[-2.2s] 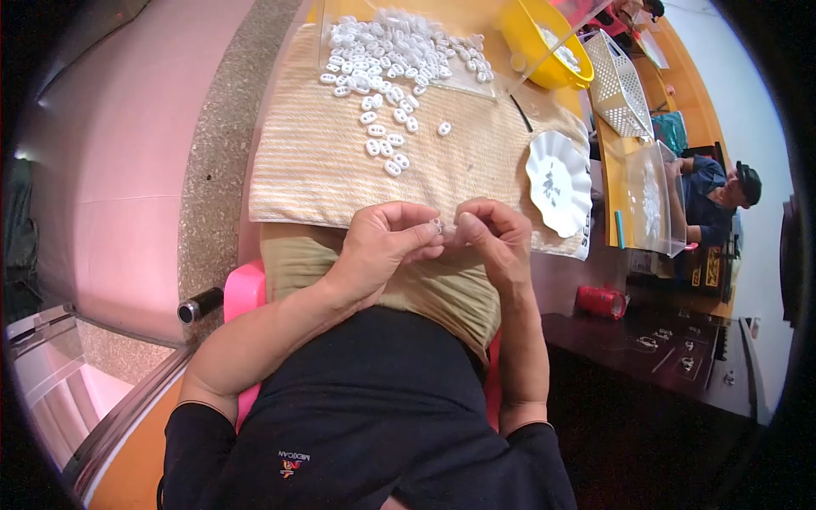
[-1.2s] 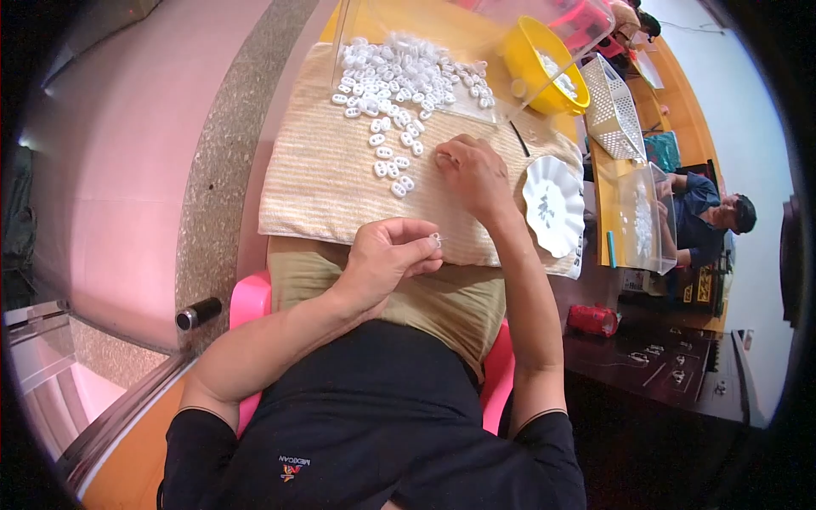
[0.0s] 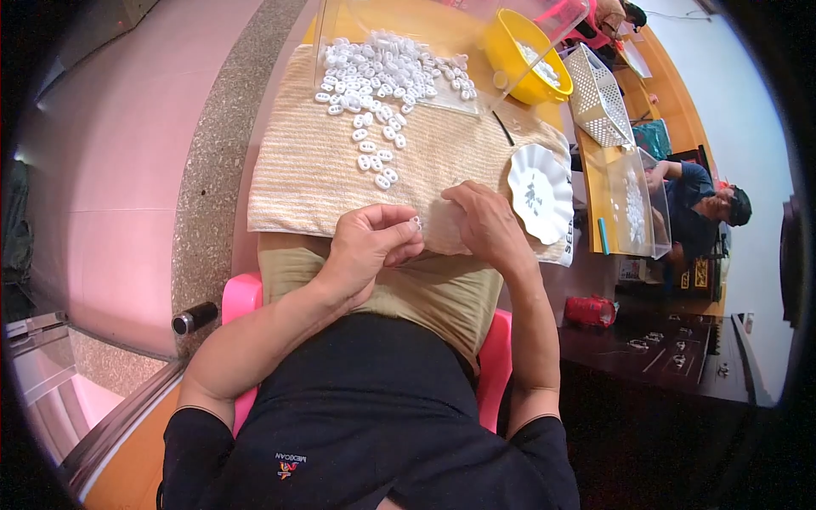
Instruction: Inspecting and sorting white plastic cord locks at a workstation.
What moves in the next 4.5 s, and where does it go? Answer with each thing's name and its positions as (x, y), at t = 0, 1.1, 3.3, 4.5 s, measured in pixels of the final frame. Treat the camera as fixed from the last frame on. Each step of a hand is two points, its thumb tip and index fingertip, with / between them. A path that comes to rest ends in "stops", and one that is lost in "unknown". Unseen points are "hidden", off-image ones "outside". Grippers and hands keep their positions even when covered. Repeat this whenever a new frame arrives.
right hand: (462, 206)/(450, 196) (439, 235)/(433, 214) (436, 238)/(429, 217) (431, 241)/(428, 219)

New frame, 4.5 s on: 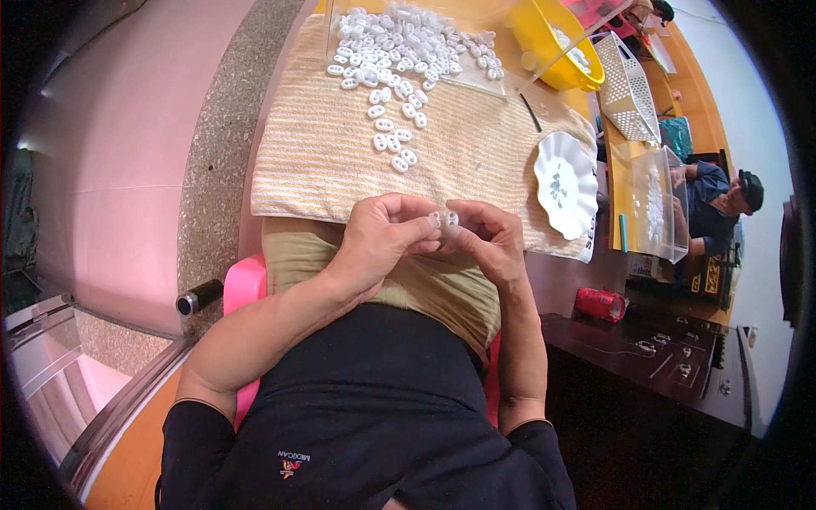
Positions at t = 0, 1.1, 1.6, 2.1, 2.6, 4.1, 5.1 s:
white oval cord lock housing: (451, 219) (453, 221) (451, 221) (450, 223) (448, 225) (463, 235) (461, 235)
small white cord lock plunger: (435, 219) (435, 222) (435, 222) (436, 222) (438, 223) (457, 235) hidden
left hand: (434, 220)/(436, 211) (433, 220)/(436, 213) (435, 222)/(437, 214) (435, 221)/(437, 214) (439, 223)/(442, 217) (450, 228)/(449, 229) (452, 232)/(450, 231)
right hand: (450, 230)/(448, 206) (451, 232)/(448, 208) (450, 230)/(446, 209) (450, 233)/(443, 210) (448, 237)/(442, 212) (461, 247)/(456, 223) (459, 249)/(452, 230)

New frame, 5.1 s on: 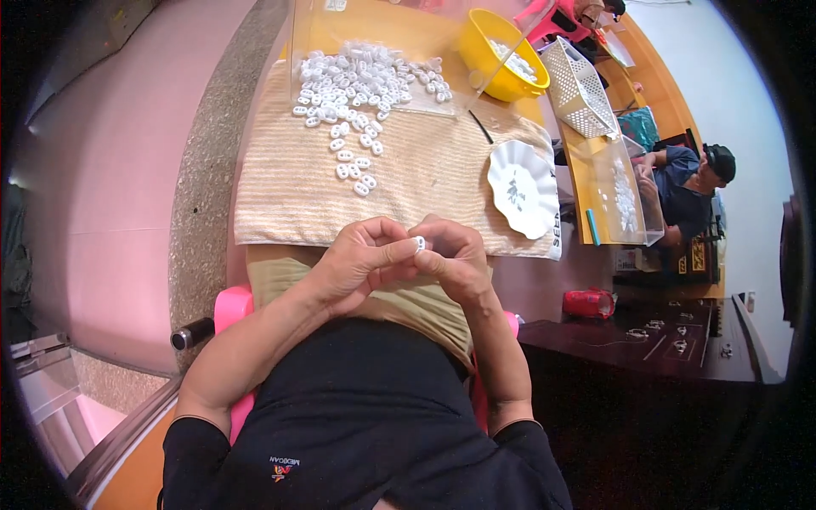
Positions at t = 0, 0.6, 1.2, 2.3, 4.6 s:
left hand: (410, 241)/(410, 242) (468, 408)/(488, 400) outside/(620, 509) outside/(540, 501) (399, 234)/(406, 223)
right hand: (418, 255)/(411, 240) (480, 233)/(475, 213) (495, 227)/(494, 220) (483, 125)/(484, 120) (357, 134)/(362, 133)

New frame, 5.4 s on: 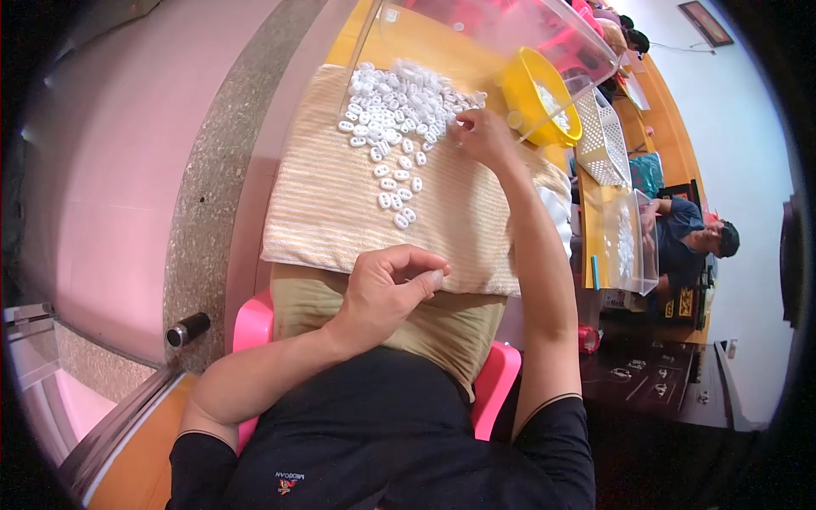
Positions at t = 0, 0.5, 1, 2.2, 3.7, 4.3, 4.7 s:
right hand: (456, 127)/(459, 120) (453, 124)/(455, 117) (470, 116)/(468, 122) (455, 124)/(454, 124) (464, 129)/(463, 131) (458, 134)/(460, 129) (461, 137)/(452, 128)

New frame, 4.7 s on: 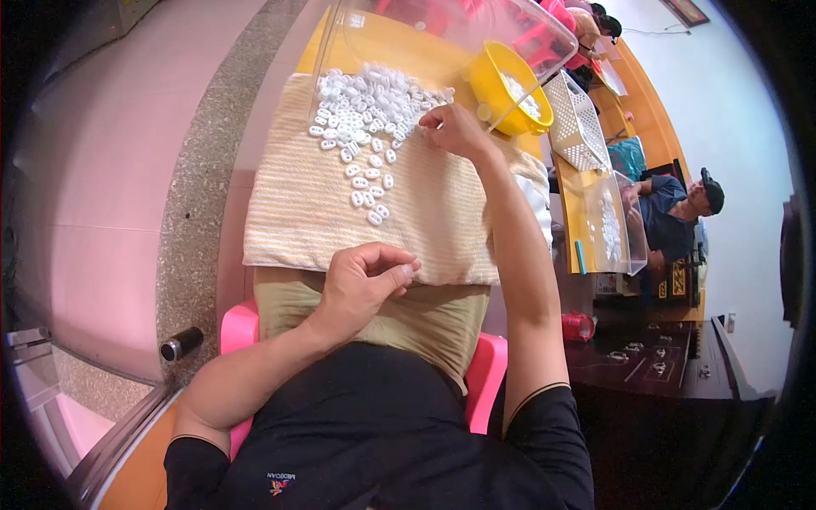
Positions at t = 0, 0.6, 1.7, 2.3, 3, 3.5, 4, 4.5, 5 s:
left hand: (407, 271)/(414, 260) (380, 232)/(385, 226) (400, 261)/(399, 259) (399, 260)/(399, 258) (400, 263)/(402, 256) stops
right hand: (432, 133)/(424, 126) (397, 223)/(394, 213) (446, 227)/(444, 222) (456, 231)/(452, 218) (419, 264)/(414, 258) (416, 268)/(411, 264) stops

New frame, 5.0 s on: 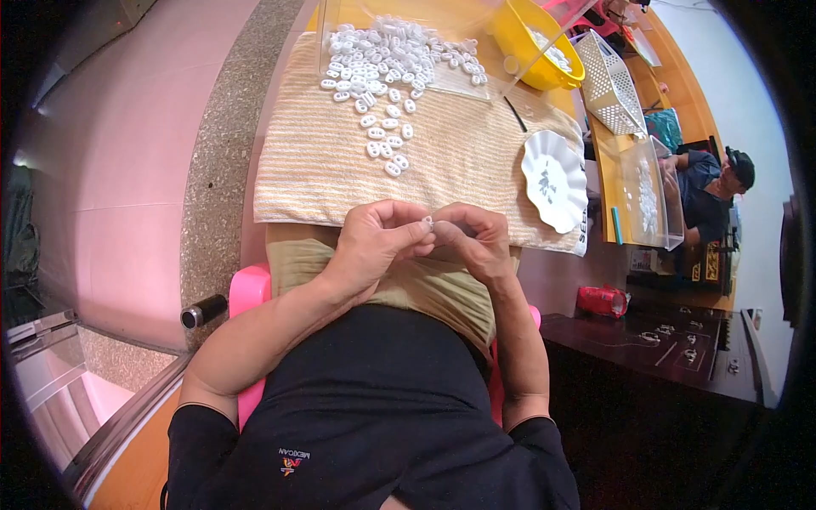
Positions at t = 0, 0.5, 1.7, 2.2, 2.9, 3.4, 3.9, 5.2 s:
white oval cord lock housing: hidden hidden hidden (453, 102) (453, 102) (453, 108) (453, 113) (465, 162)
right hand: (438, 225)/(432, 223) (436, 225)/(429, 227) (489, 97)/(481, 83) (474, 120)/(466, 108) (458, 120)/(457, 113) (455, 110)/(454, 107) (457, 120)/(458, 110) (472, 172)/(468, 158)

